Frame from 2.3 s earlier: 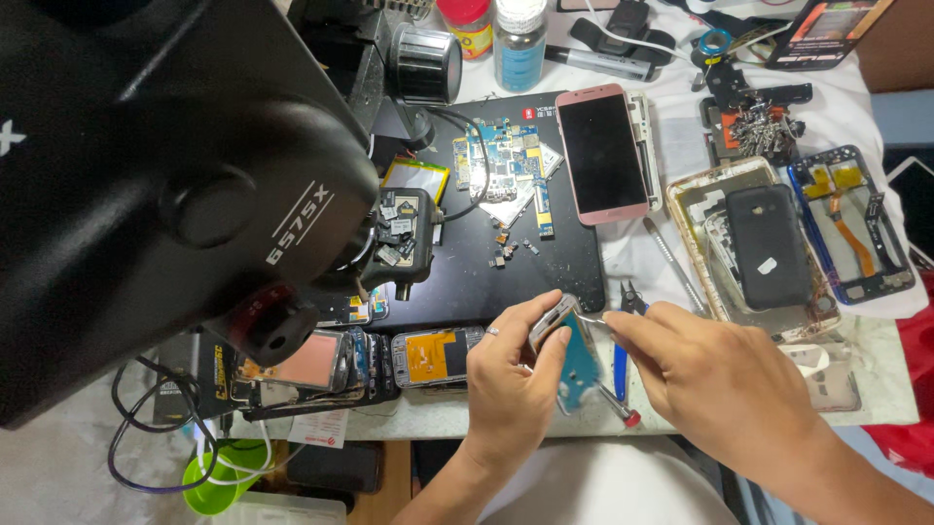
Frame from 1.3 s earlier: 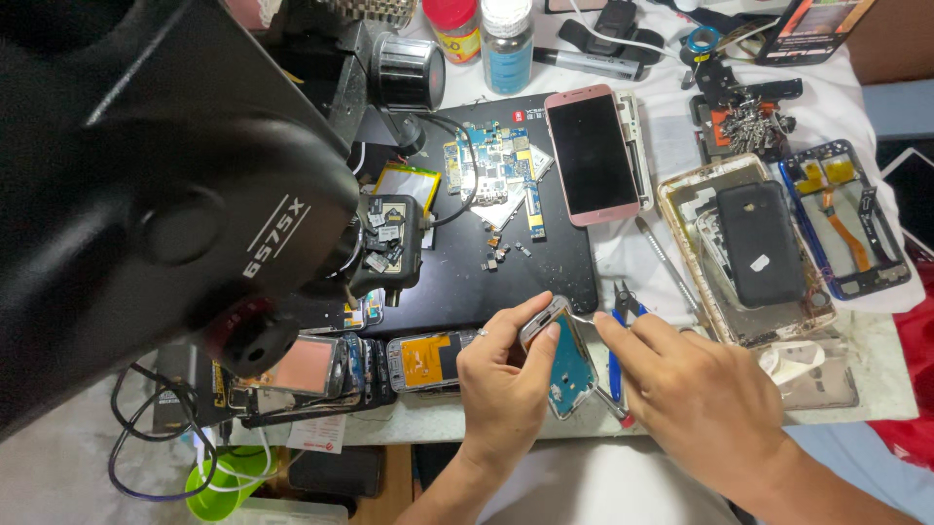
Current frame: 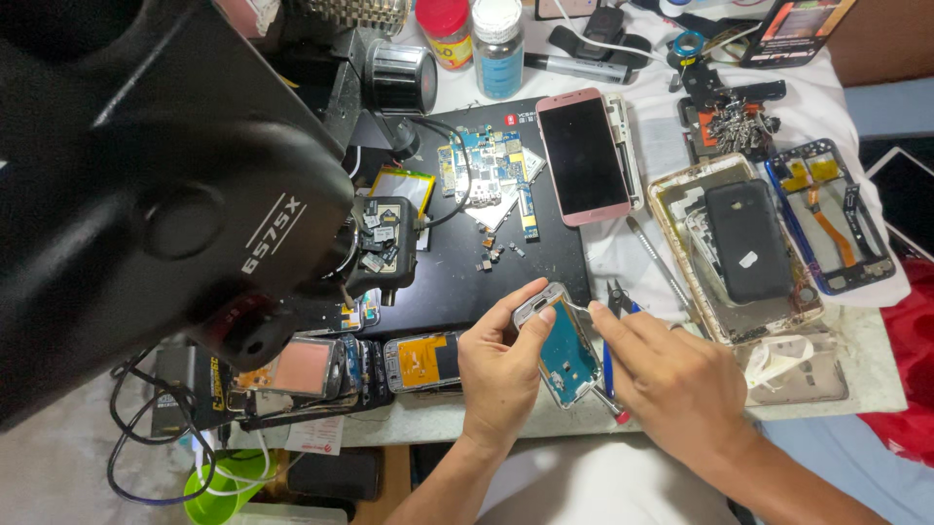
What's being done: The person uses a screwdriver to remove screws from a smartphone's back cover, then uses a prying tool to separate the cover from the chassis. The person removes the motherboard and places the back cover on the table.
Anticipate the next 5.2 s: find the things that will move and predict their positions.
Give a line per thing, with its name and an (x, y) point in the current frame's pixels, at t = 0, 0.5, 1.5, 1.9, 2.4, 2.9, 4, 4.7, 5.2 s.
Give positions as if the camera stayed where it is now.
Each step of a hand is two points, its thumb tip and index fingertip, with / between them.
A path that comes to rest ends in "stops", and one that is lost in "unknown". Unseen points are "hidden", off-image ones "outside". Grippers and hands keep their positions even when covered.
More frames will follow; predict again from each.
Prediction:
smartphone chassis with teal circuit board: (560, 347) (559, 355) (555, 355) (578, 329) (577, 323) (593, 301) (613, 302) (588, 327) (603, 321)
curved metal tweezers: (584, 308) (589, 316) (645, 329) (640, 314) (633, 293) (645, 280) (704, 290) (683, 298) (708, 304)
small silver phone end cover: (539, 302) (541, 308) (526, 299) (563, 274) (563, 262) (588, 239) (665, 269) (657, 310) (676, 316)
left hand: (548, 311)/(546, 282) (550, 323)/(552, 294) (538, 311)/(539, 284) (550, 319)/(562, 304) (534, 301)/(560, 293) (560, 310)/(578, 318) (546, 318)/(565, 306) (507, 294)/(536, 314) (510, 311)/(545, 298)
right hand: (612, 353)/(596, 306) (630, 360)/(605, 315) (610, 350)/(615, 325) (599, 316)/(597, 322) (605, 301)/(592, 319) (614, 277)/(597, 299) (636, 289)/(639, 272) (611, 319)/(605, 300) (636, 313)/(632, 292)

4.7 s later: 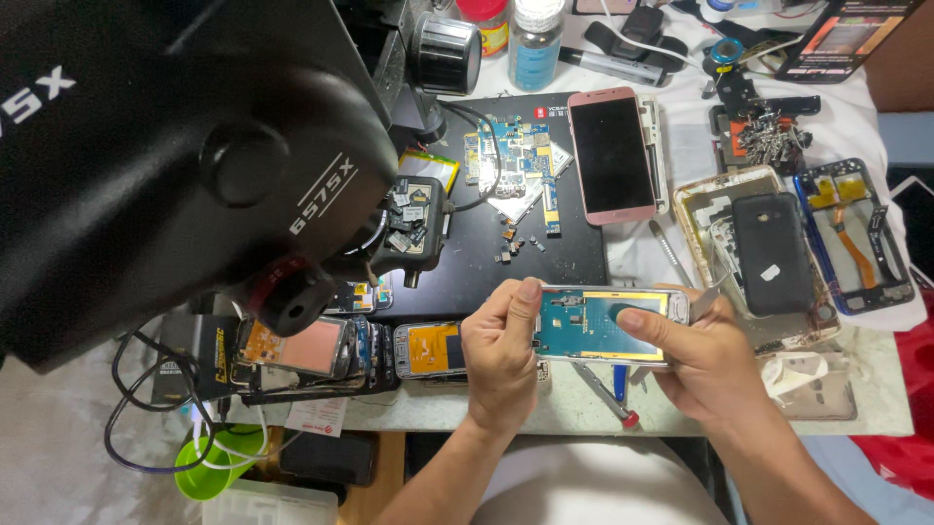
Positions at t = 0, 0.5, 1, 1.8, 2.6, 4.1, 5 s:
smartphone chassis with teal circuit board: (606, 324) (622, 318) (627, 318) (580, 358) (592, 365) (557, 342) (555, 327)
curved metal tweezers: (703, 302) (727, 310) (725, 313) (640, 298) (643, 281) (603, 316) (585, 291)
small silver phone end cover: (679, 311) (697, 318) (700, 320) (595, 300) (589, 302) (555, 298) (540, 275)
left hand: (529, 284)/(556, 306) (531, 301)/(565, 291) (549, 295)/(577, 307) (565, 308)/(575, 307) (552, 291)/(574, 336) (580, 317)/(566, 288) (564, 289)/(547, 269)
right hand: (628, 318)/(622, 299) (653, 314)/(649, 293) (661, 316)/(657, 298) (606, 308)/(590, 304) (627, 286)/(594, 311) (633, 348)/(618, 315) (601, 332)/(596, 290)

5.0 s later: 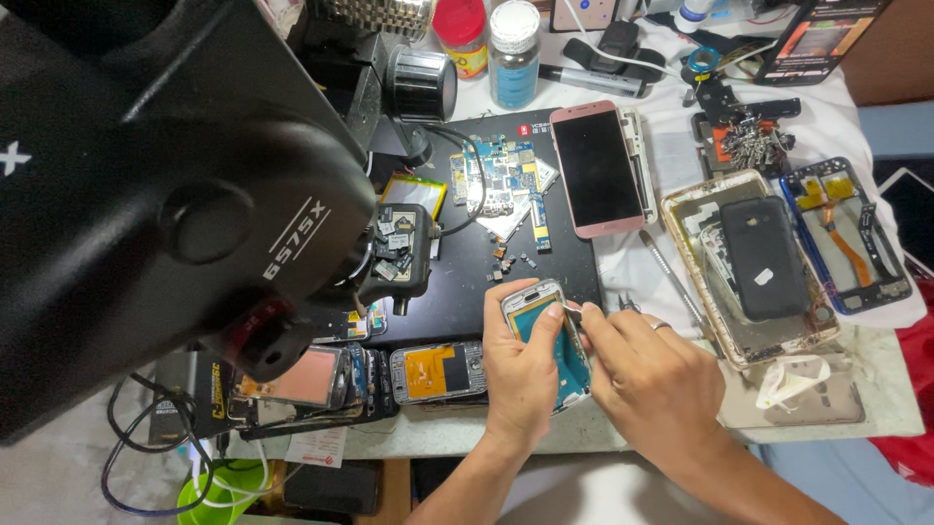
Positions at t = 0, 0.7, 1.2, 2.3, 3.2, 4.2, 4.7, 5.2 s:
left hand: (556, 307)/(538, 288) (544, 296)/(536, 280) (550, 288)/(541, 274) (539, 296)/(530, 278) stops
right hand: (595, 348)/(587, 307) (594, 330)/(582, 302) (596, 334)/(589, 301) (610, 319)/(598, 301) (607, 329)/(602, 297) (625, 326)/(598, 305) (590, 341)/(597, 330) (592, 342)/(587, 331)

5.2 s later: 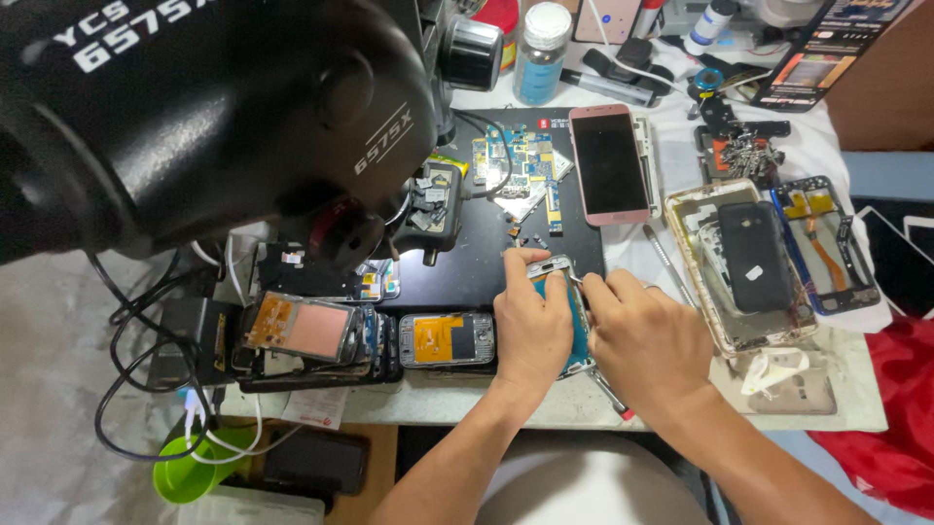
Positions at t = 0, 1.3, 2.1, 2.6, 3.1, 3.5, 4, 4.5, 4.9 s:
smartphone chassis with teal circuit board: (562, 316) (558, 321) (560, 324) (561, 326) (558, 317) (555, 316) (552, 313) (537, 317) (524, 324)
curved metal tweezers: (578, 281) (575, 293) (599, 306) (657, 290) (615, 244) (608, 241) (649, 202) (764, 236) (766, 251)
small silver phone end cover: (547, 265) (544, 270) (545, 272) (551, 271) (558, 266) (556, 266) (579, 253) (623, 261) (661, 269)
left hand: (555, 267)/(544, 252) (554, 278)/(546, 264) (551, 276)/(539, 261) (562, 278)/(545, 261) (571, 278)/(571, 267) (570, 274)/(572, 265) (561, 271)/(561, 264) (548, 280)/(536, 263) (533, 293)/(523, 265)
right hand: (598, 310)/(594, 299) (597, 306)/(594, 282) (592, 311)/(584, 282) (610, 304)/(612, 276) (596, 284)/(593, 257) (586, 277)/(589, 266) (611, 271)/(613, 272) (684, 269)/(684, 264) (695, 281)/(701, 273)

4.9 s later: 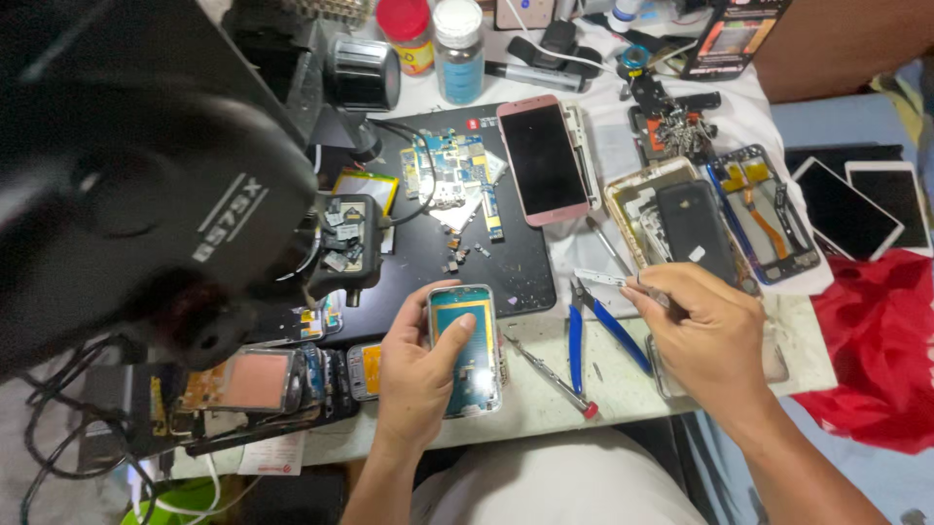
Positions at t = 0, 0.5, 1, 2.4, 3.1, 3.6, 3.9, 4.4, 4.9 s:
smartphone chassis with teal circuit board: (466, 351) (469, 356) (470, 351) (462, 354) (479, 339) (490, 327) stops
curved metal tweezers: (657, 298) (791, 340) (770, 338) (537, 297) (537, 297) (537, 297) (537, 297) hidden hidden
precision screwdriver with red cap: (552, 378) (552, 378) (552, 378) (544, 377) (606, 341) (639, 304) (588, 275) (539, 275) (536, 278)
small silver phone end cover: (598, 277) (750, 335) (749, 324) hidden hidden hidden hidden hidden hidden
left hand: (470, 319)/(459, 287) (451, 318)/(457, 297) (448, 321)/(449, 308) (444, 325)/(437, 306) (460, 312)/(460, 298) (518, 337)/(480, 300) (516, 346)/(501, 302) stops
right hand: (632, 287)/(638, 278) (764, 348)/(762, 329) (735, 351)/(739, 306) (550, 402)/(556, 383) (609, 353)/(615, 335) (627, 318)/(627, 295) (579, 280)/(603, 231) (529, 285)/(523, 245) (527, 291)/(521, 249)

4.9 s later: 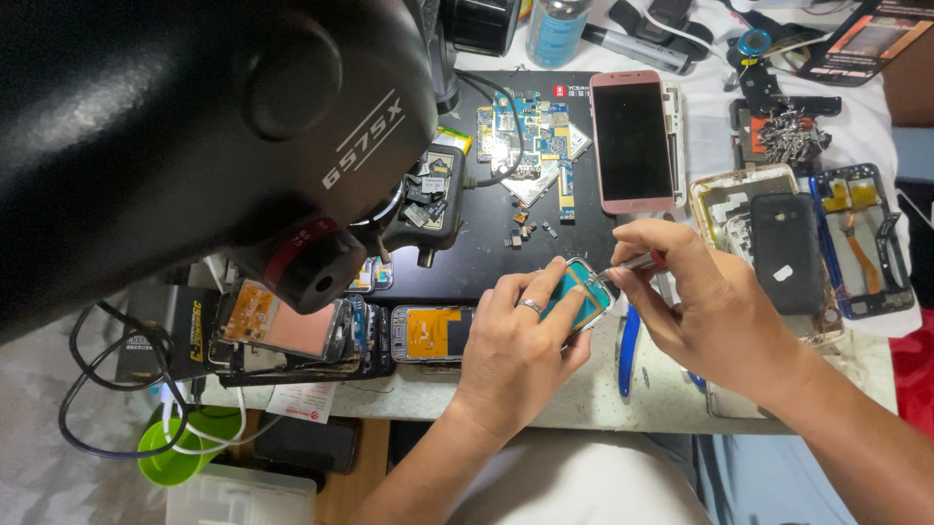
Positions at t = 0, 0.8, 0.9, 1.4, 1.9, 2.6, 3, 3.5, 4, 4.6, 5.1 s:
smartphone chassis with teal circuit board: (563, 309) (564, 308) (564, 308) (564, 307) (561, 309) (562, 309) (563, 309) (564, 309) (563, 310) (560, 291) (558, 284)
precision screwdriver with red cap: (633, 264) (634, 266) (635, 265) (607, 275) (602, 276) (609, 267) (602, 276) (608, 274) (612, 281) (667, 280) (671, 302)
left hand: (578, 334)/(578, 288) (578, 331)/(578, 286) (577, 332)/(577, 286) (578, 331)/(579, 286) (576, 332)/(576, 289) (580, 334)/(576, 288) (578, 334)/(577, 288) (579, 334)/(579, 288) (578, 335)/(577, 287) (572, 317)/(582, 283) (590, 304)/(586, 297)
right hand: (617, 276)/(630, 229) (617, 276)/(630, 228) (620, 274)/(633, 229) (626, 279)/(618, 258) (617, 283)/(631, 272) (622, 283)/(603, 258) (614, 289)/(599, 256) (613, 287)/(605, 256) (629, 296)/(611, 261) (663, 291)/(670, 273) (673, 306)/(683, 288)

